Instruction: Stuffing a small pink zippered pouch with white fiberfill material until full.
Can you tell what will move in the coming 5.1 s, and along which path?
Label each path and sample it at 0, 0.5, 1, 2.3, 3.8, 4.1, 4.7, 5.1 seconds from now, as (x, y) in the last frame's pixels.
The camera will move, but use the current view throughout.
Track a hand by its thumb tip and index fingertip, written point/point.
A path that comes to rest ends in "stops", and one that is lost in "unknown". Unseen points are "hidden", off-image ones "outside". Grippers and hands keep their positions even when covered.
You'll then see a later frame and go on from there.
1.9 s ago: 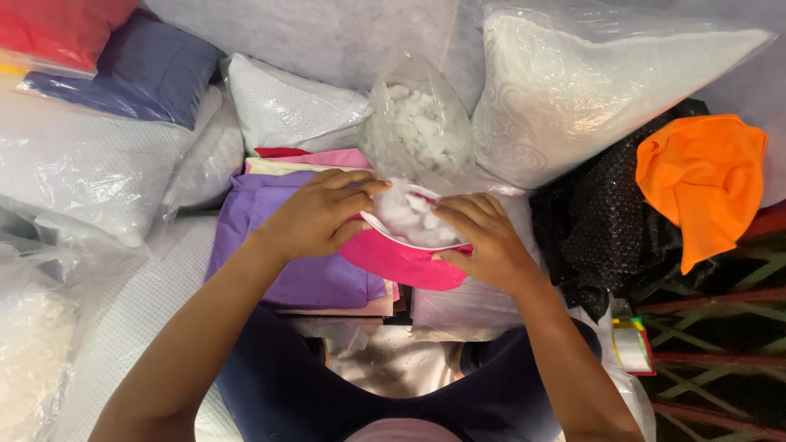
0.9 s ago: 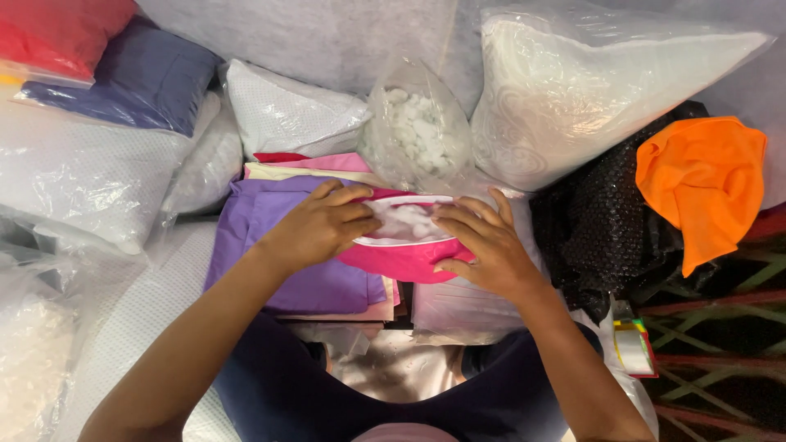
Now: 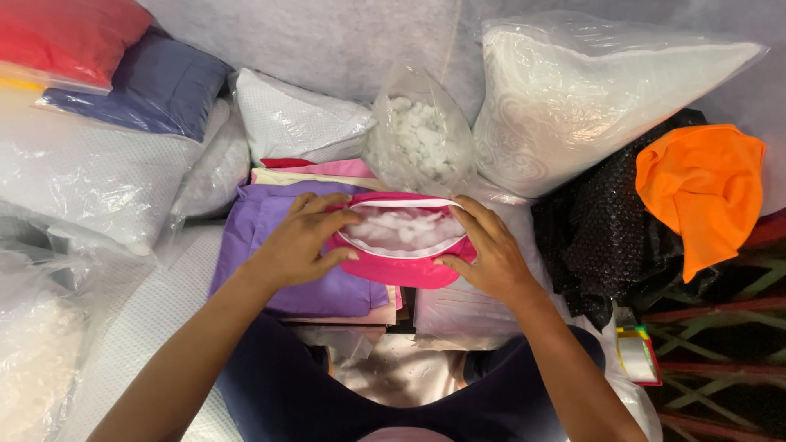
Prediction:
pink zippered pouch: (403, 239) (399, 242) (400, 244) (361, 239) (367, 243) (369, 242) (375, 239) (377, 231)
left hand: (358, 256)/(358, 224) (341, 218)/(336, 207) (335, 212)/(339, 198) (295, 221)/(310, 205) (290, 201)/(313, 210) (292, 200)/(316, 207) (299, 198)/(322, 210) (301, 194)/(325, 204)
right hand: (439, 256)/(449, 206) (436, 252)/(447, 206) (439, 247)/(449, 206) (402, 256)/(408, 255) (432, 151)/(432, 146) (413, 153)/(420, 127) (427, 166)/(450, 150) (438, 154)/(443, 151)

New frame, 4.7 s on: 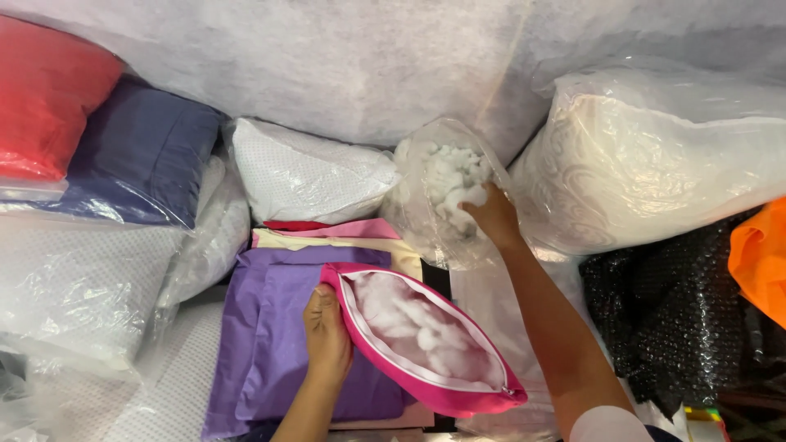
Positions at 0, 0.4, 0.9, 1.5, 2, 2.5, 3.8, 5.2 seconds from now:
handful of white fiberfill: (464, 198) (467, 197) (427, 292) (418, 299) (422, 306) (407, 313) (406, 323) hidden
left hand: (323, 289)/(350, 298) (326, 287)/(355, 293) (335, 283)/(368, 296) (344, 284)/(375, 276) (349, 283)/(384, 286) (335, 294)/(362, 257) (377, 300)/(375, 280) (360, 317)/(362, 300)
right hand: (461, 206)/(486, 183) (487, 210)/(492, 204) (456, 308)/(453, 281) (455, 344)/(448, 280) (444, 342)/(439, 321) (436, 342)/(400, 300) (425, 345)/(386, 315) (421, 337)/(396, 309)

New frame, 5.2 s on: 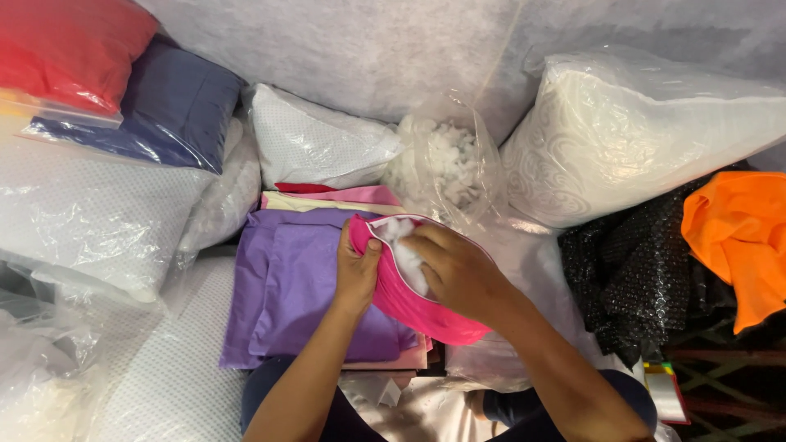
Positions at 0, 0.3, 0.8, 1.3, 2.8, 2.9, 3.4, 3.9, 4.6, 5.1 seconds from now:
pink zippered pouch: (421, 280) (426, 280) (425, 282) (409, 274) (415, 287) (418, 282) (422, 292) (413, 306) (414, 278) (426, 274)
left hand: (376, 242)/(373, 238) (378, 248)/(377, 233) (392, 248)/(377, 223) (375, 235)/(363, 226) (388, 311)/(390, 296) (393, 315)/(393, 302) (428, 317)/(388, 272) (349, 282)/(347, 257) (350, 239)/(359, 237) (348, 240)/(354, 233)
right hand: (424, 269)/(404, 244) (410, 278)/(394, 266) (416, 276)/(405, 256) (423, 325)/(421, 262) (452, 242)/(458, 220) (447, 248)/(472, 213) (452, 277)/(453, 277) (456, 260)/(452, 261) (447, 324)/(437, 285) (424, 306)/(413, 285)

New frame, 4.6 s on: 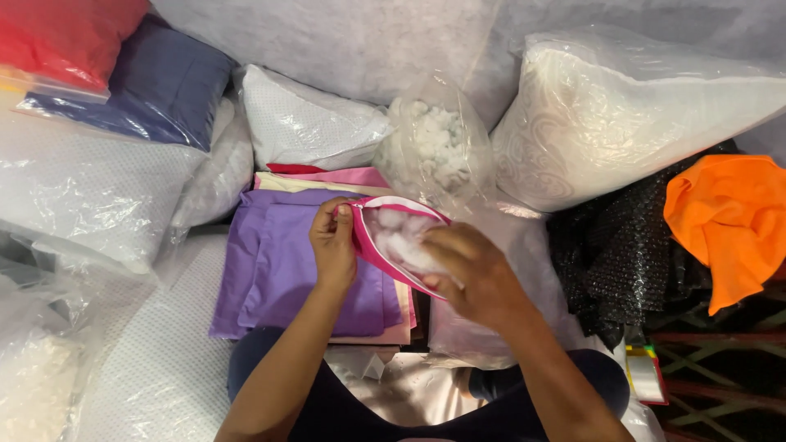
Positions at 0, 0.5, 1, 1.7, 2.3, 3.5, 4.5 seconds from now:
pink zippered pouch: (403, 246) (415, 243) (421, 235) (405, 266) (389, 257) (411, 248) (404, 246)
handful of white fiberfill: hidden hidden hidden hidden (470, 150) (400, 194) (376, 213)
left hand: (343, 207)/(351, 205) (341, 208)/(348, 203) (350, 216)/(361, 211) (345, 204)/(353, 208) (315, 195)/(331, 195) (346, 181)/(358, 180) (344, 205)/(355, 168)
right hand: (424, 278)/(418, 245) (410, 269)/(398, 247) (435, 238)/(423, 238) (453, 182)/(457, 160) (476, 152)/(477, 145) (438, 207)/(432, 198) (382, 227)/(363, 222)

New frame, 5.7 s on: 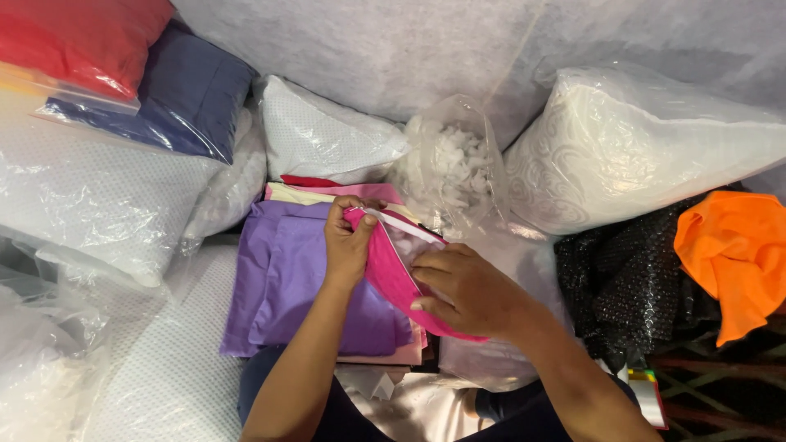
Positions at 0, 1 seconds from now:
pink zippered pouch: (411, 273) (436, 264)
left hand: (377, 216)/(364, 211) (390, 268)/(371, 235)
right hand: (415, 302)/(410, 277) (478, 287)/(476, 290)

